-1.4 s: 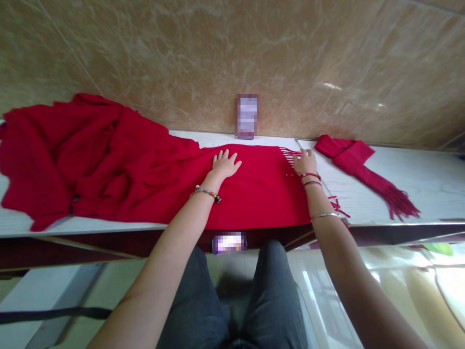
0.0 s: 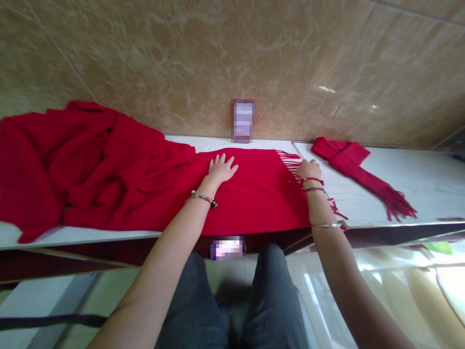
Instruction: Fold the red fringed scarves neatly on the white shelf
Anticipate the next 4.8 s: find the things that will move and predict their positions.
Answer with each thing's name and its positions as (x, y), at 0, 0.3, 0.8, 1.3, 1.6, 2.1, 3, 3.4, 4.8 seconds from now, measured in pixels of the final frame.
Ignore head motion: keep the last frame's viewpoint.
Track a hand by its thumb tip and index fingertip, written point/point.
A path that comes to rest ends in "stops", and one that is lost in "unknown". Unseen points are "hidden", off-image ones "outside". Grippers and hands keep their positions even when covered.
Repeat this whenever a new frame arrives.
right hand: (301, 166)/(301, 163) (281, 168)/(281, 163) (288, 165)/(286, 164) (287, 164)/(287, 160) (283, 169)/(286, 167) (285, 168)/(287, 166) (287, 165)/(293, 164) (278, 167)/(282, 162) (291, 152)/(291, 147)

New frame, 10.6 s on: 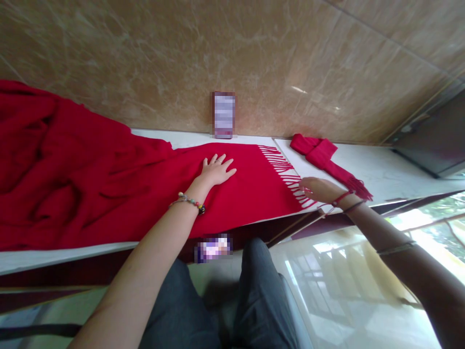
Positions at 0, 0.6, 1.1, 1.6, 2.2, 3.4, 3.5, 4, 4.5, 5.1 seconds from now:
long red fringed scarf: (227, 190) (227, 190) (227, 190) (227, 190) (227, 190) (227, 190) (221, 184) (210, 184) stops
right hand: (306, 191)/(300, 193) (297, 173)/(293, 173) (299, 172)/(293, 170) (262, 176)/(258, 166) (250, 170)/(248, 159) (263, 171)/(261, 162) (263, 171)/(261, 162) (265, 171)/(263, 162) (265, 170)/(263, 162) (234, 174)/(235, 162)

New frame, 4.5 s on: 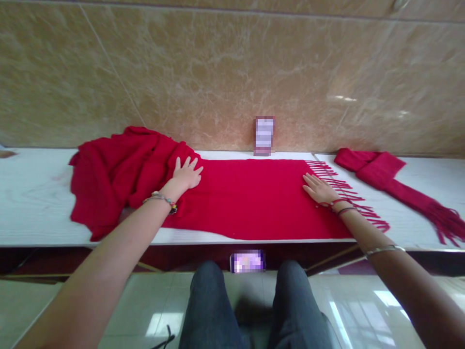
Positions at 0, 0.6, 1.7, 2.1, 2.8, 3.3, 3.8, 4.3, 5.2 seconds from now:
left hand: (204, 174)/(204, 167) (239, 182)/(236, 172) (198, 213)/(209, 214) (164, 228)/(200, 221) (229, 193)/(229, 180) (235, 174)/(228, 166) (233, 173)/(225, 164) unknown
right hand: (305, 185)/(302, 177) (272, 188)/(273, 176) unknown

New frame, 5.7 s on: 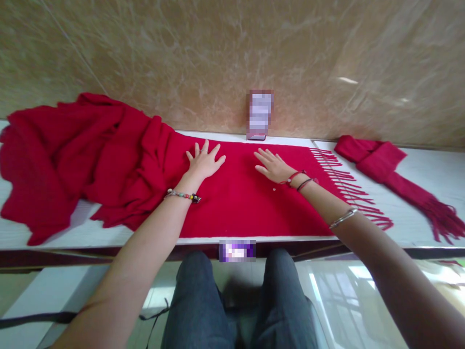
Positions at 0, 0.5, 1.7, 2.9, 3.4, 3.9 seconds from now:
right hand: (257, 167)/(255, 154) (308, 169)/(304, 162) (268, 171)/(268, 158) (279, 155)/(277, 150) (269, 164)/(268, 152) (264, 176)/(260, 164)

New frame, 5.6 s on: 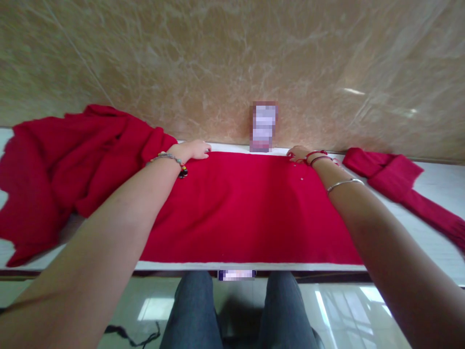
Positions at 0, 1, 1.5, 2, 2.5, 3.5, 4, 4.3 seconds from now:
long red fringed scarf: (247, 205) (245, 204) (249, 201) (250, 215) (252, 220) (249, 188) (249, 199) (249, 200)
left hand: (206, 155)/(211, 154) (193, 148)/(197, 149) (180, 137)/(185, 140) unknown
right hand: (290, 159)/(285, 157) (307, 159)/(305, 157) (336, 155)/(334, 153) (357, 198)/(353, 200) (352, 233)/(346, 236) (321, 185)/(312, 184) (336, 200)/(331, 199) (339, 197)/(333, 197)

